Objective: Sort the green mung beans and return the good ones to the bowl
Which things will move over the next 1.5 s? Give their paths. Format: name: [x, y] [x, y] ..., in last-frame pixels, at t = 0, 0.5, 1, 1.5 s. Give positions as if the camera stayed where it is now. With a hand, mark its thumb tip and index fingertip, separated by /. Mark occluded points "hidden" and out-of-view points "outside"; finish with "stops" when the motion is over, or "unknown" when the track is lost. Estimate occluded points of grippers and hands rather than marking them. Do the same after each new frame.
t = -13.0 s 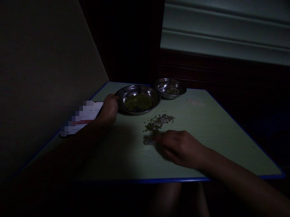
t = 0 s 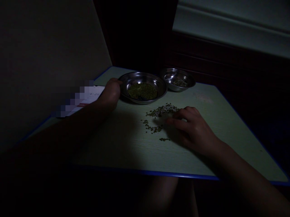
small clear plastic spoon: [159, 121] [165, 115] [168, 114] [166, 119]
right hand: [174, 129]/[163, 122] [178, 122]/[167, 115] [183, 121]/[173, 112] [178, 122]/[169, 116]

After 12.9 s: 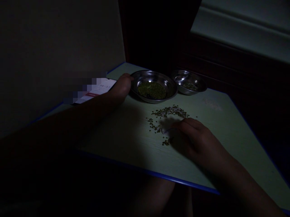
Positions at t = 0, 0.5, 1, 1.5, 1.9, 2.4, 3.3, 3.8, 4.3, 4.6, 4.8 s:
small clear plastic spoon: [166, 128] [163, 125] [167, 118] [161, 122] [161, 122] [162, 123] [165, 124] [163, 125] [162, 123] stops
right hand: [180, 137]/[171, 130] [176, 135]/[166, 127] [180, 126]/[169, 116] [173, 130]/[164, 123] [176, 130]/[165, 123] [176, 133]/[164, 125] [177, 136]/[169, 130] [178, 135]/[168, 128] [175, 132]/[166, 124] [176, 131]/[167, 124] [175, 134]/[166, 126]

